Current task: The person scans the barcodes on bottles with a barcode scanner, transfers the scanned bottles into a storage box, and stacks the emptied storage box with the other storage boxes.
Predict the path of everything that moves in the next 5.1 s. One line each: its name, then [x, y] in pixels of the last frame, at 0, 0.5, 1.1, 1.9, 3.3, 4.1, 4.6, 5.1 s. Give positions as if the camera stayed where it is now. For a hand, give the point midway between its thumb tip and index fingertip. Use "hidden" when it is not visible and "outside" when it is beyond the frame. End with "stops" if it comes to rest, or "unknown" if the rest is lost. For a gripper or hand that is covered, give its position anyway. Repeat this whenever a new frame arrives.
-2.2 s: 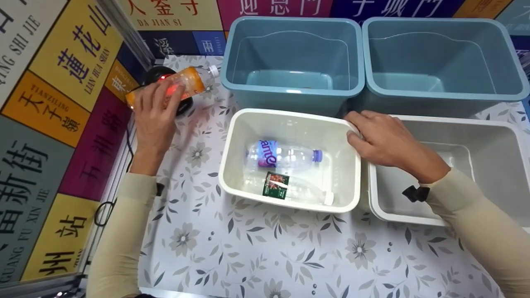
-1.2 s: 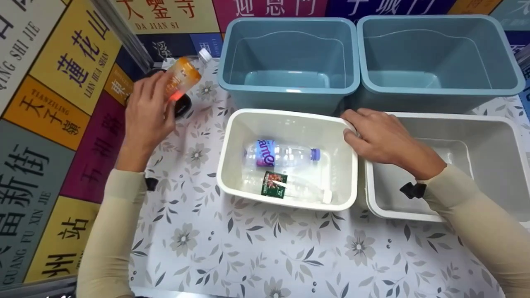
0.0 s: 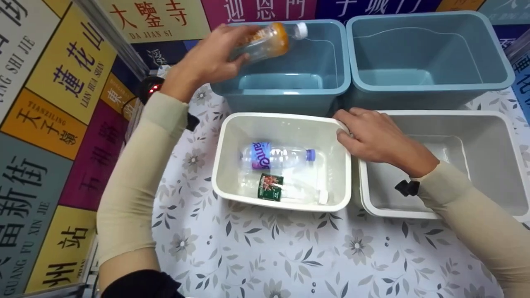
orange-labeled bottle with white cap: [261, 45] [288, 57] [287, 76] [281, 82] stops
left hand: [260, 41] [286, 54] [282, 72] [283, 70] [292, 114] [297, 150] [296, 167] [295, 173]

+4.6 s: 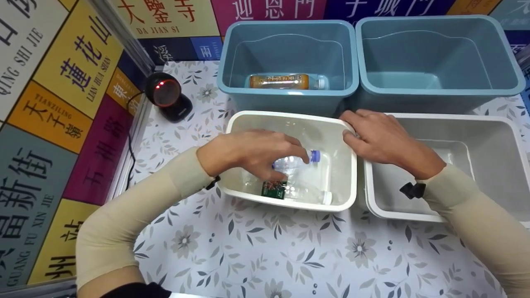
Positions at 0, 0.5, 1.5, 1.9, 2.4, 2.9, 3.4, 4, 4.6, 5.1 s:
clear bottle with green label: [287, 190] [287, 190] [287, 190] [289, 190] [292, 185] [298, 167] [288, 154] [281, 131] [251, 104] [247, 97]
left hand: [301, 168] [300, 174] [303, 188] [300, 187] [302, 178] [303, 163] [299, 145] [291, 122] [261, 103] [260, 99]

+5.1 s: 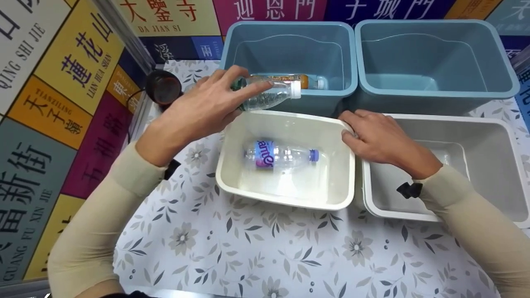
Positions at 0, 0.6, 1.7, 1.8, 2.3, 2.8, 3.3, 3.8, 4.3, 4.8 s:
clear bottle with green label: [248, 94] [237, 88] [220, 83] [219, 83] [212, 83] [203, 85] [190, 84] [182, 84] [177, 86] [172, 84]
left hand: [261, 97] [250, 88] [229, 83] [227, 83] [221, 83] [214, 84] [201, 83] [193, 85] [187, 88] [184, 85]

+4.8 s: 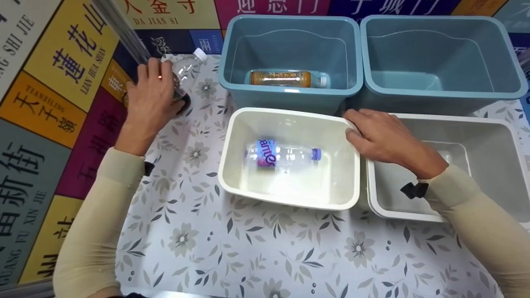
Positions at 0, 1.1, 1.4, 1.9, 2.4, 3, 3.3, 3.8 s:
clear bottle with green label: [170, 81] [168, 78] [167, 77] [169, 55] [200, 42] [253, 40] [284, 33] [310, 37]
left hand: [182, 82] [181, 80] [178, 77] [180, 51] [210, 38] [266, 31] [296, 22] [321, 26]

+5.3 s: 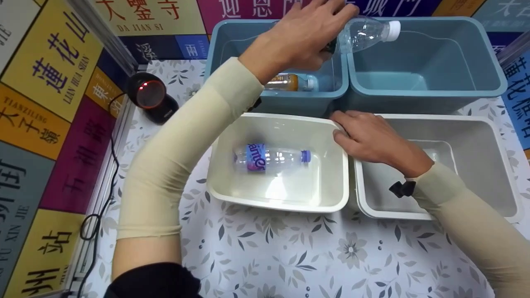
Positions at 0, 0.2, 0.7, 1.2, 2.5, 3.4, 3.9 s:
clear bottle with green label: [340, 38] [350, 37] [372, 38] [395, 31] [419, 43] [421, 52] [390, 81]
left hand: [348, 30] [359, 27] [382, 28] [401, 20] [426, 35] [433, 42] [431, 46]

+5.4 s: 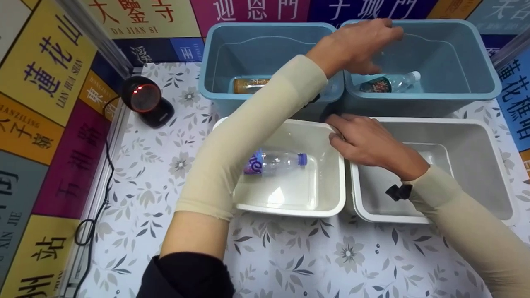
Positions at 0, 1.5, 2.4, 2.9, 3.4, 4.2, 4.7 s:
left hand: [396, 52] [344, 95] [306, 132] [294, 146] [291, 150] [288, 165] [288, 162]

